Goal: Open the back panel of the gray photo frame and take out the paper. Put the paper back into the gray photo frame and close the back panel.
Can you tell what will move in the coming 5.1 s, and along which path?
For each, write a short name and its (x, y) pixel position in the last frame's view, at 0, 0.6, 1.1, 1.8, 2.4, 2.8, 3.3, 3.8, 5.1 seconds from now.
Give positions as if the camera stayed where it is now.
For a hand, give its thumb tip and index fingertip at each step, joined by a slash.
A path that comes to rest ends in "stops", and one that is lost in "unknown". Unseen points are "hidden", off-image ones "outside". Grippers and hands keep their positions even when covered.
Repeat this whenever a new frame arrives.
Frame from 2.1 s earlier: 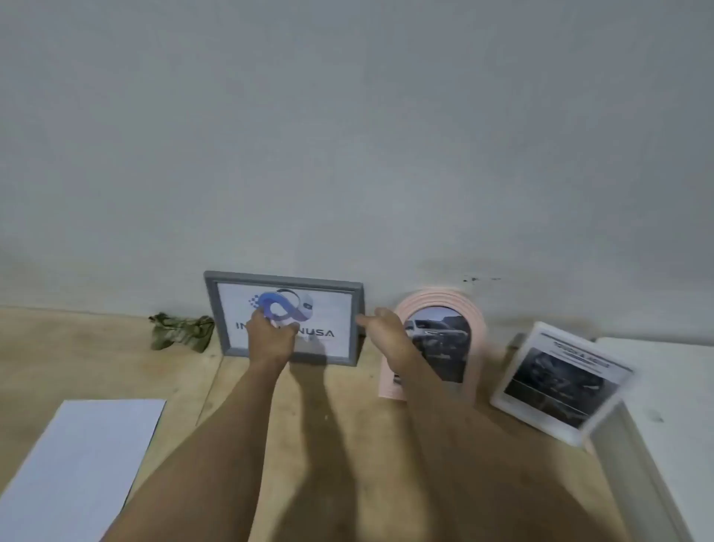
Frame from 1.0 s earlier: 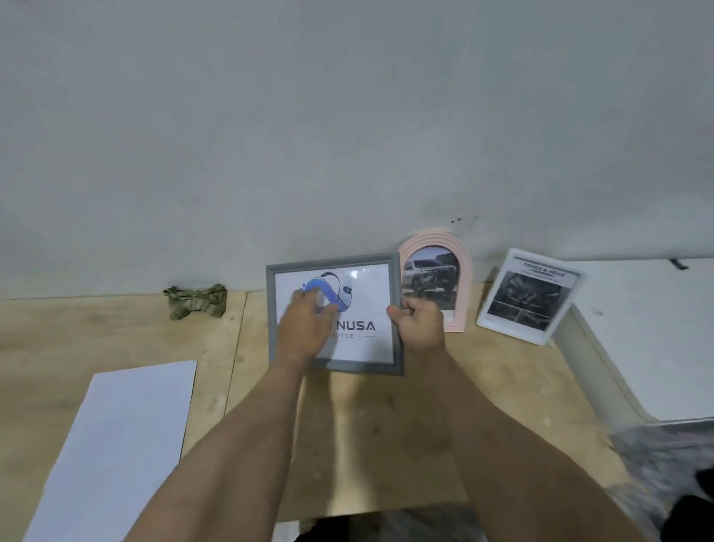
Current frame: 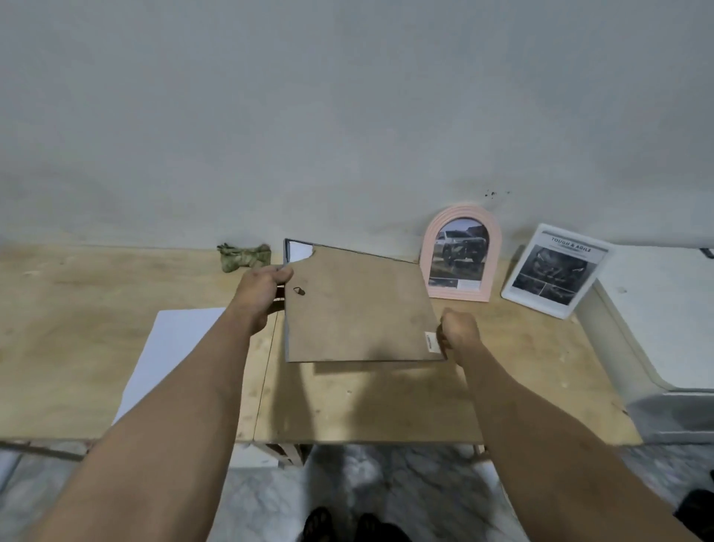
gray photo frame: (357, 306) (360, 381) (355, 386) stops
brown back panel: (359, 307) (362, 378) (364, 377) (365, 373) (488, 355) (521, 384) (516, 378) stops
white paper with blue logo: hidden hidden hidden hidden (339, 382) (339, 382) (339, 382) (358, 383) (355, 354)
left hand: (291, 273)/(301, 274) (299, 348)/(305, 361) (330, 341)/(314, 344) (325, 317)/(314, 333) (408, 345)/(425, 336) (445, 374)/(456, 364) (399, 354)/(396, 354) (316, 369)/(297, 343) (307, 359)/(300, 363)
right hand: (444, 312)/(442, 317) (443, 393)/(439, 387) (410, 418)/(435, 389) (420, 399)/(435, 385) (574, 383)/(566, 375) (593, 395)/(589, 394) (507, 377)/(501, 376) (404, 387)/(430, 363) (419, 355)/(431, 344)

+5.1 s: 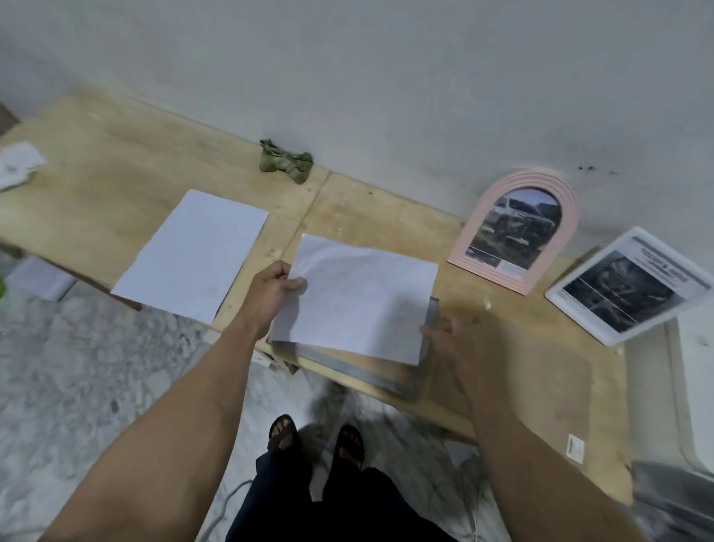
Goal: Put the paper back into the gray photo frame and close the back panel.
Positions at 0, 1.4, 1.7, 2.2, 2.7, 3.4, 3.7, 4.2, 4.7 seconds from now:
white paper with blue logo: (357, 298) (122, 215) (117, 212) stops
paper with dark print and white back: (193, 255) (193, 255) (193, 255) (200, 264) (193, 261) (246, 244) (330, 290) (357, 324) (358, 319)
left hand: (302, 284)/(293, 285) (51, 243)/(44, 243) (48, 242)/(55, 261) (143, 294)/(130, 300) (123, 299)/(117, 296) (165, 258)/(165, 253) (256, 274)/(261, 268) (292, 296)/(293, 288) (293, 294)/(295, 284)
right hand: (421, 324)/(440, 318) (151, 164)/(153, 159) (171, 172)/(172, 168) (228, 223)/(241, 210) (226, 213)/(242, 215) (308, 239)/(317, 243) (388, 321)/(389, 326) (417, 360)/(425, 359) (419, 351)/(422, 346)

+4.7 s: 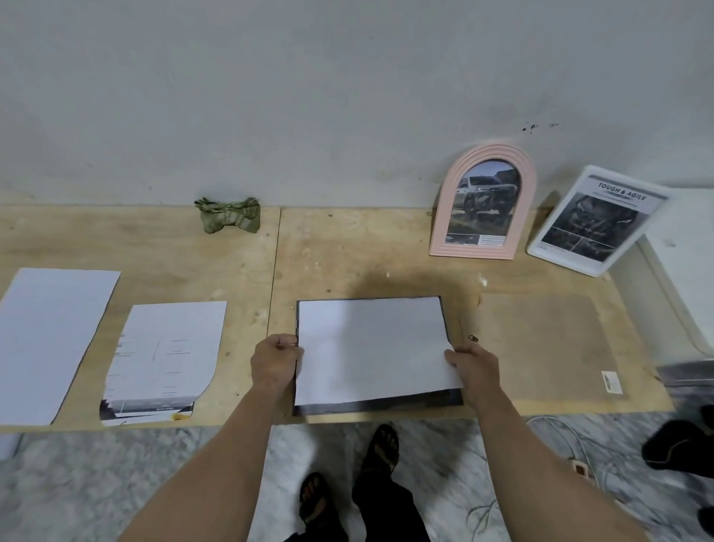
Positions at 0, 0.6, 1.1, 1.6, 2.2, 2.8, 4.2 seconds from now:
brown back panel: (543, 346) (543, 346) (543, 346) (549, 346) (553, 348) (375, 355) (376, 346)
left hand: (299, 353)/(296, 342) (301, 350)/(301, 337) (390, 337)/(391, 330) (498, 337)/(495, 345) (485, 326)/(482, 322) (293, 370)/(309, 350) (304, 368)/(304, 364)
right hand: (447, 357)/(447, 351) (444, 357)/(448, 353) (491, 362)/(486, 353) (619, 364)/(622, 358) (639, 379)/(631, 373) (466, 363)/(459, 356) (448, 351)/(448, 343)

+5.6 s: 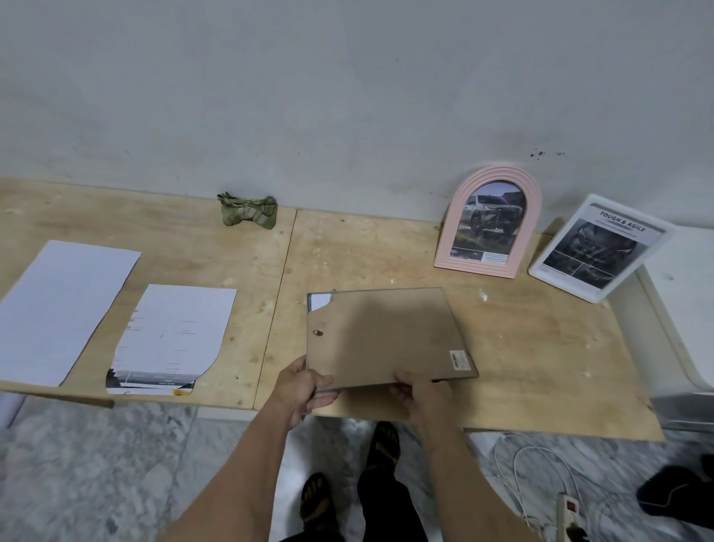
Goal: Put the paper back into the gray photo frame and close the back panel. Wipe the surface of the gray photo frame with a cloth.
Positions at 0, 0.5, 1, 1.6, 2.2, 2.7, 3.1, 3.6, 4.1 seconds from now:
gray photo frame: (385, 338) (392, 321) (331, 217) (237, 300) (195, 285) (177, 298) (165, 283) (141, 287) (113, 280)
brown back panel: (385, 338) (392, 321) hidden hidden hidden hidden hidden hidden hidden
paper with dark print and white back: hidden hidden hidden (237, 301) (194, 284) (177, 298) (165, 283) (141, 287) (112, 280)
green cloth: (248, 210) (248, 210) (248, 210) (248, 210) (248, 210) (237, 200) (192, 186) (230, 283) (215, 293)
left hand: (332, 382)/(330, 361) (324, 357)/(325, 344) (302, 159)/(304, 199) (135, 316)/(148, 303) (109, 303)/(120, 296) (92, 319)/(105, 316) (60, 300)/(70, 288) (11, 309)/(17, 284) outside
right hand: (392, 373)/(404, 366) (415, 352)/(418, 345) (368, 287)/(370, 281) (343, 265)/(344, 281) (257, 203)/(263, 207) (242, 202)/(242, 205) (211, 186)/(187, 180) (252, 270)/(214, 279) (245, 301)/(201, 296)

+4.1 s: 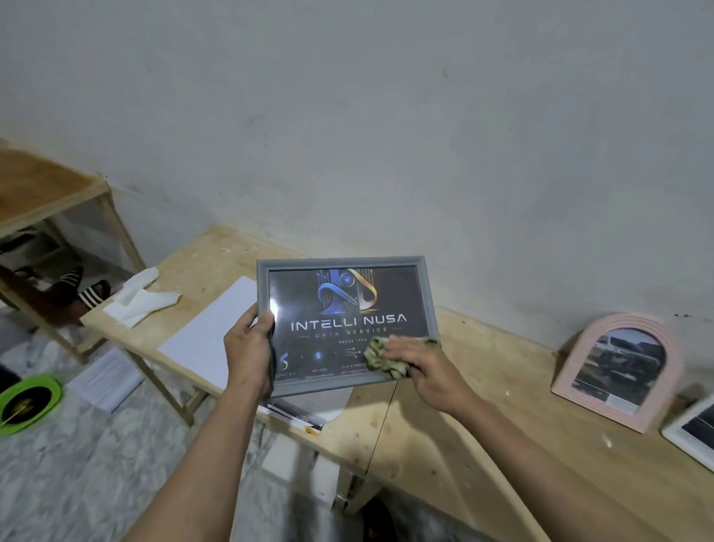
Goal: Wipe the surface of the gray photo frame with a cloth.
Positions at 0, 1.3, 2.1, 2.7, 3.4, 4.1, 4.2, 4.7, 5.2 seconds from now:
gray photo frame: (347, 325) (359, 312) (370, 323) (389, 299) (391, 309) (415, 312) (426, 316) (401, 303) (389, 297)
paper with dark print and white back: (347, 325) (359, 312) (370, 323) (389, 299) (391, 309) (415, 312) (426, 316) (401, 303) (389, 297)
green cloth: (388, 355) (367, 339) (352, 380) (330, 345) (454, 252) (467, 261) (435, 261) (315, 303) (383, 213)
left hand: (272, 312)/(278, 298) (281, 296)/(280, 283) (290, 305)/(289, 292) (300, 284)/(309, 283) (304, 279)/(317, 280) (330, 277)/(340, 267) (342, 279)/(356, 272) (312, 263)/(323, 274) (297, 267)/(309, 265)
right hand: (416, 370)/(383, 355) (394, 354)/(362, 337) (381, 375)/(349, 368) (340, 358)/(312, 351) (484, 275)/(455, 254) (466, 277)/(468, 259) (432, 279)/(438, 256) (327, 308)/(311, 298) (400, 228)/(384, 213)

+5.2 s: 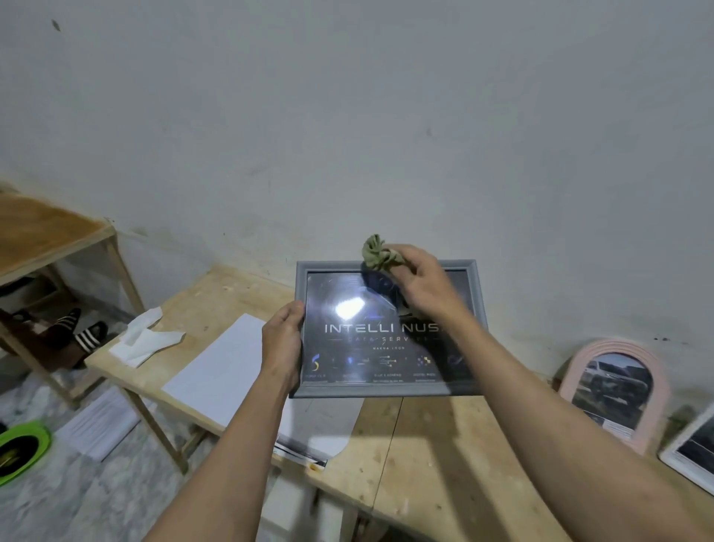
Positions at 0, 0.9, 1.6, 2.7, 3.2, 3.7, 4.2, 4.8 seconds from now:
gray photo frame: (388, 329) (400, 321) (415, 322) (437, 346) (406, 351) (349, 365) (322, 364) (338, 352)
paper with dark print and white back: (388, 329) (400, 321) (415, 322) (437, 346) (406, 351) (349, 365) (322, 364) (338, 352)
green cloth: (380, 254) (413, 284) (471, 300) (396, 298) (380, 370) (414, 300) (387, 323) (400, 315)
left hand: (304, 303)/(314, 301) (312, 298)/(329, 301) (333, 293)/(346, 297) (358, 313)/(369, 314) (339, 331)/(345, 333) (296, 348)/(302, 352) (271, 351)/(275, 353) (282, 340)/(289, 343)
right hand: (396, 266)/(381, 253) (442, 301)/(414, 277) (498, 320)/(470, 298) (418, 315)/(394, 289) (387, 380)/(373, 365) (417, 303)/(410, 294) (388, 335)/(379, 319) (396, 332)/(392, 338)

